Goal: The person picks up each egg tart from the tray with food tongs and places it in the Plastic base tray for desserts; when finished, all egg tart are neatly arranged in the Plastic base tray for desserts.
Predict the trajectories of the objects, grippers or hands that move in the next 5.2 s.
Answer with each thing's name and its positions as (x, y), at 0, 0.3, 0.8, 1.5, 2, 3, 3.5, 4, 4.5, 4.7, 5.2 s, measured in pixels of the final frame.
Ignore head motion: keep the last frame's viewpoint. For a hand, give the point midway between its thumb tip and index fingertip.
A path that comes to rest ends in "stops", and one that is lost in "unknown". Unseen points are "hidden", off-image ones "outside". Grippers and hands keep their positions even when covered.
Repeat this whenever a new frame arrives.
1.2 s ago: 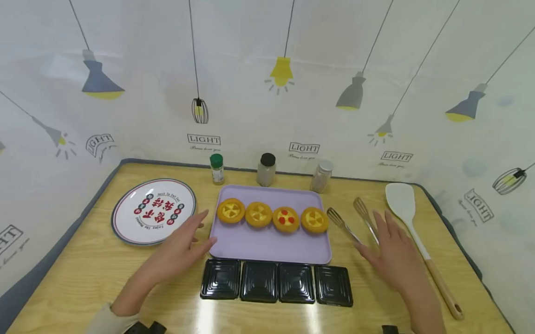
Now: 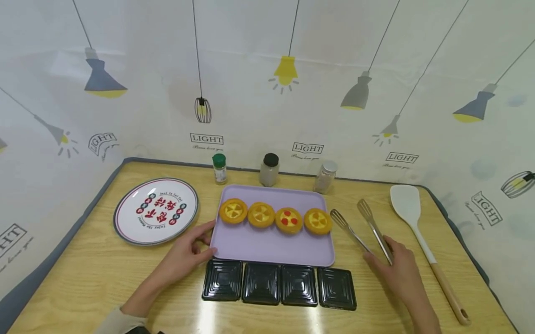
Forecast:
metal food tongs: (366, 234) (367, 233) (367, 229) (349, 242) (348, 243) (348, 241) (350, 236) (297, 257) (275, 274) (271, 275) (265, 280)
egg tart with yellow fruit pieces: (318, 222) (318, 222) (318, 222) (318, 222) (318, 222) (318, 220) (313, 213) (256, 243) (233, 267) (230, 271) (226, 276)
right hand: (370, 241) (370, 240) (369, 236) (356, 246) (354, 247) (355, 247) (356, 243) (310, 259) (288, 272) (285, 274) (280, 278)

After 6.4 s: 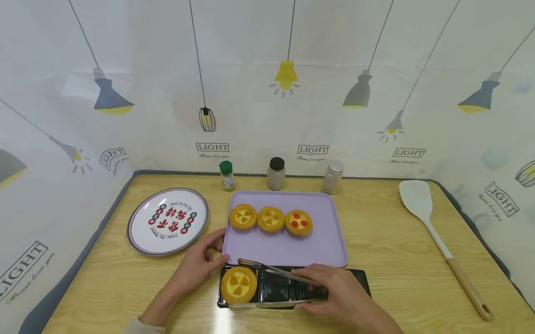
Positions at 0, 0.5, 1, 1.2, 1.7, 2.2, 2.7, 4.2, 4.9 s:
metal food tongs: (278, 289) (323, 236) (334, 233) (334, 233) (332, 234) (329, 236) (329, 237) (327, 242) (318, 286)
egg tart with red berries: (298, 223) (298, 223) (298, 223) (298, 223) (298, 223) (299, 223) (299, 223) (290, 227) (277, 280)
right hand: (293, 283) (333, 241) (343, 236) (344, 237) (341, 238) (338, 238) (338, 239) (339, 245) (333, 284)

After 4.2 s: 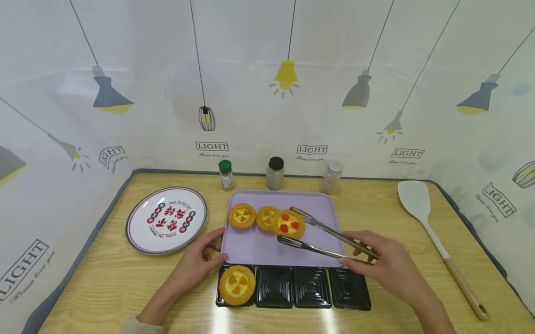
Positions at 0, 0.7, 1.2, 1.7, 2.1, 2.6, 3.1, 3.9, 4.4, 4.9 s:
metal food tongs: (326, 241) (316, 285) (314, 289) (314, 289) (315, 288) (317, 240) (301, 227) (298, 230) stops
egg tart with red berries: (289, 226) (276, 279) (274, 284) stops
right hand: (338, 244) (331, 283) (327, 285) (327, 285) (329, 284) (331, 242) (312, 229) (309, 232) stops

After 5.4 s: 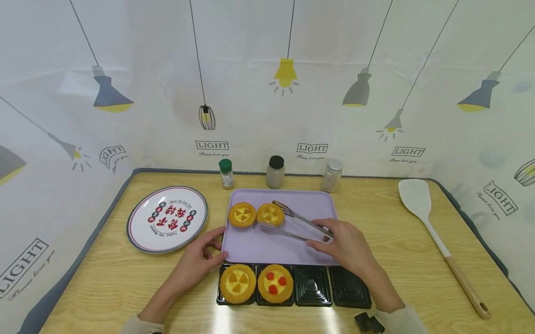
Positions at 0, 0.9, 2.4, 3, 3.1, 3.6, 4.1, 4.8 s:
metal food tongs: (298, 228) (331, 229) (357, 297) (357, 296) (358, 296) (345, 258) (289, 218) (273, 220)
egg tart with yellow fruit pieces: (270, 216) (296, 211) (312, 284) stops
right hand: (308, 230) (340, 231) (368, 292) (368, 292) (369, 292) (356, 257) (302, 221) (284, 221)

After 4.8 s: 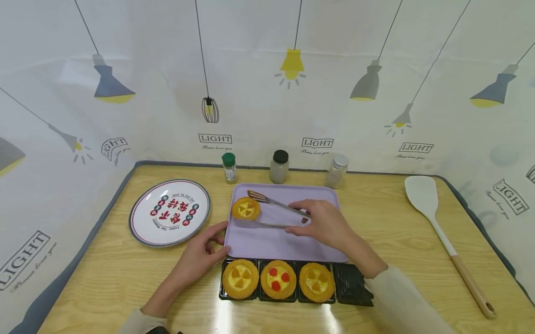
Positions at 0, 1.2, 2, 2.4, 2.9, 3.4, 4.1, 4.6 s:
metal food tongs: (277, 215) (276, 217) (327, 225) (392, 258) (411, 295) (410, 304) (415, 294) (400, 234)
egg tart with yellow fruit pieces: (246, 210) (245, 211) (289, 207) (343, 237) (357, 269) (357, 281) stops
right hand: (287, 217) (287, 219) (339, 228) (400, 262) (415, 292) (414, 298) (420, 290) (404, 242)

